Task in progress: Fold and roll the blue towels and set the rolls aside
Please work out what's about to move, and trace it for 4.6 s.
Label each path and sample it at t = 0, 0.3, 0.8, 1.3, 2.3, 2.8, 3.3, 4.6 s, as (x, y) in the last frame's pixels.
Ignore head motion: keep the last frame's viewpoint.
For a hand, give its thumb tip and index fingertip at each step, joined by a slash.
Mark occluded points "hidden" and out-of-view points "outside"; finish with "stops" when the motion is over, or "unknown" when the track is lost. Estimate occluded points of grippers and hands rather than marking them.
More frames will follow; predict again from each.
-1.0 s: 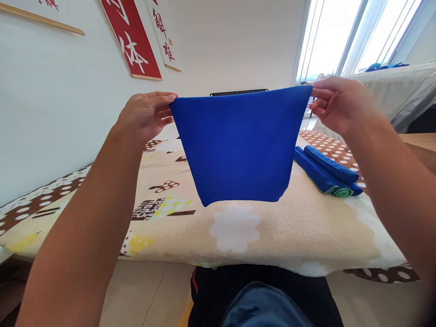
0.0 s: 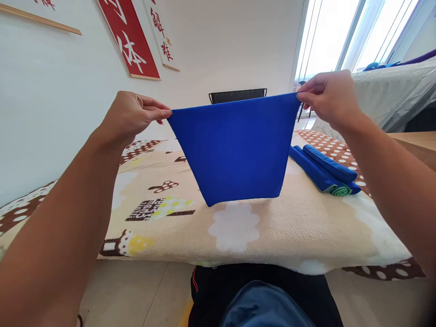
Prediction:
blue towel: (238, 150) (238, 150) (237, 152) (239, 136) (246, 202) stops
right hand: (296, 98)/(298, 96) (296, 98)/(301, 100) (285, 93)/(293, 98) (290, 115)/(292, 119) (300, 226)/(302, 230) (284, 210)/(281, 212) (249, 210)/(244, 199) (275, 237)/(276, 217)

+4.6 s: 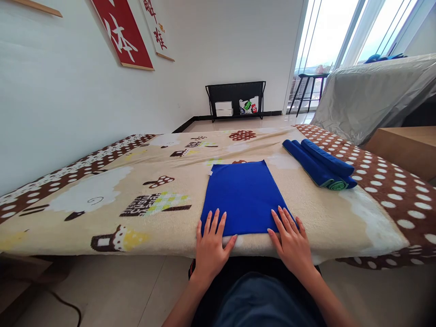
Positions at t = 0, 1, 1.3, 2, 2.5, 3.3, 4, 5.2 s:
left hand: (234, 236)/(227, 214) (240, 213)/(239, 200) (238, 189)/(240, 179) (222, 170)/(218, 165) (221, 171)/(216, 166) (227, 170)/(222, 165) (243, 188)/(244, 179) (197, 239)/(207, 229)
right hand: (271, 231)/(272, 211) (244, 208)/(240, 197) (241, 188)/(239, 179) (257, 167)/(258, 163) (258, 168)/(260, 163) (255, 167)/(259, 163) (246, 187)/(244, 179) (294, 232)/(285, 224)

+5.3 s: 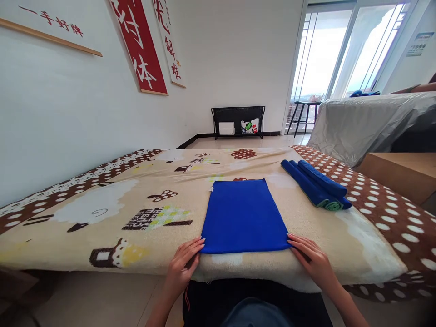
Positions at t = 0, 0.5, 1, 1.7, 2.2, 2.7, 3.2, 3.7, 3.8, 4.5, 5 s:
left hand: (197, 255)/(206, 245) (193, 258)/(201, 254) (200, 248)/(200, 250) (203, 252)/(203, 249) (206, 259)/(216, 248) (236, 268)/(249, 249) (203, 261)/(211, 247) (199, 248)/(203, 246) (199, 243)/(203, 244) (224, 245)/(231, 234) (245, 244)/(249, 229)
right hand: (294, 250)/(286, 243) (300, 253)/(294, 251) (294, 245)/(296, 245) (288, 248)/(292, 247) (286, 258)/(277, 247) (257, 267)/(248, 248) (290, 256)/(284, 244) (293, 246)/(291, 242) (292, 241)/(291, 241) (268, 244)/(260, 232) (251, 242)/(244, 231)

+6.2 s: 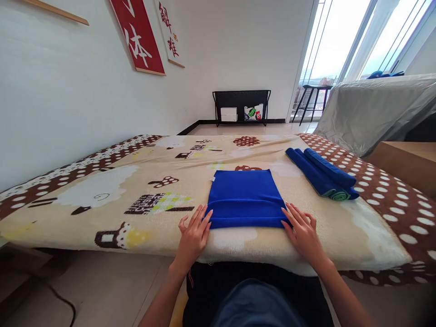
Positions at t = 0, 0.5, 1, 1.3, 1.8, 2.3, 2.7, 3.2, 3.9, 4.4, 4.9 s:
left hand: (208, 225)/(215, 214) (209, 228)/(214, 218) (209, 227)/(212, 221) (211, 225)/(209, 225) (209, 220)/(207, 221) (246, 220)/(246, 219) (243, 221)/(240, 224) (217, 227)/(224, 221) (211, 224)/(219, 220) (212, 229)/(218, 228) (235, 229)/(239, 216)
right hand: (285, 223)/(281, 212) (290, 225)/(284, 217) (288, 223)/(286, 219) (287, 221)/(290, 222) (286, 218)/(290, 219) (257, 218)/(257, 219) (258, 218)/(261, 223) (282, 227)/(273, 221) (286, 222)/(279, 219) (286, 228)/(280, 228) (267, 228)/(261, 216)

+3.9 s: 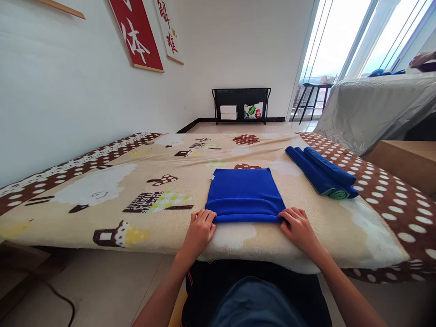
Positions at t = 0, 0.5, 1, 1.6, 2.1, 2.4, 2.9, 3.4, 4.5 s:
left hand: (209, 222)/(218, 218) (210, 228)/(217, 226) (234, 227)/(238, 214) (242, 226)/(246, 215) (220, 222)/(217, 212) (237, 220)/(237, 210) (218, 214)/(214, 205) (239, 212)/(236, 203) (208, 222)/(217, 216)
right hand: (285, 220)/(278, 218) (285, 226)/(278, 226) (266, 227)/(260, 214) (258, 223)/(250, 213) (271, 220)/(273, 209) (258, 217)/(256, 209) (268, 214)/(271, 205) (258, 211)/(259, 203) (286, 220)/(280, 215)

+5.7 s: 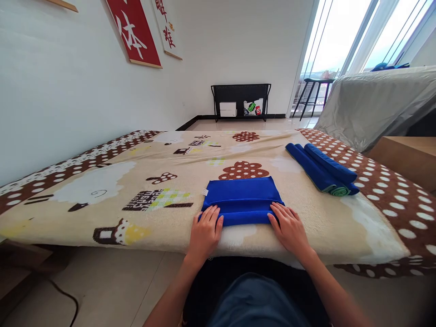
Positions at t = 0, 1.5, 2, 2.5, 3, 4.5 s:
left hand: (224, 218)/(224, 209) (222, 212)/(220, 206) (228, 212)/(227, 203) (227, 206)/(230, 202) (249, 212)/(255, 205) (213, 174)/(213, 173)
right hand: (269, 216)/(268, 206) (273, 211)/(273, 210) (267, 208)/(268, 205) (266, 193)/(268, 194) (273, 188)/(267, 185) (272, 172)/(268, 166)

